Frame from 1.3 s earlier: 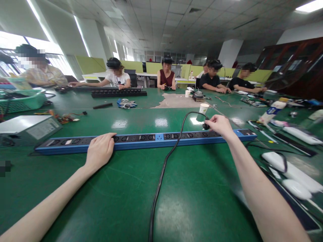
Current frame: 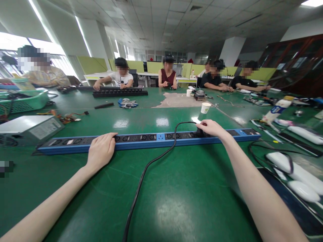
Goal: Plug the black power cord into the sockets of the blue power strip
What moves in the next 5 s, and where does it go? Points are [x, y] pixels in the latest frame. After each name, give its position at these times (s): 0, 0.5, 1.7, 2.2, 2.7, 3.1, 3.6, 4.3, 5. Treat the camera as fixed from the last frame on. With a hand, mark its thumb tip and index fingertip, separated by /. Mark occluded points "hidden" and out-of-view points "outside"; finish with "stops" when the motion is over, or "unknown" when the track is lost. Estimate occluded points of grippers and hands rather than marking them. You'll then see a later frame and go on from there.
black power cord: [153, 161] [154, 160] [155, 160] [159, 167] [165, 174] [176, 173] [183, 170] [181, 170] [196, 166]
right hand: [196, 126]/[200, 129] [200, 128]/[198, 130] [202, 121]/[199, 124] [210, 131]/[210, 131] [222, 128]/[220, 132] [222, 133]/[218, 127] [218, 134]/[214, 131] [216, 134]/[217, 131] [234, 119]/[238, 118]

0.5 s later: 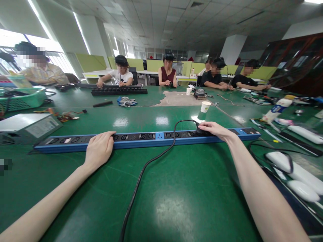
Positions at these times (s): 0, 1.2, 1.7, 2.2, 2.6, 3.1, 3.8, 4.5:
black power cord: [153, 159] [153, 159] [158, 166] [164, 173] [174, 172] [182, 169] [180, 169] [195, 165]
right hand: [199, 127]/[197, 129] [201, 120]/[198, 123] [209, 130]/[209, 130] [221, 127]/[220, 131] [221, 132]/[218, 125] [217, 133]/[213, 130] [216, 133]/[216, 130] [234, 117]/[238, 117]

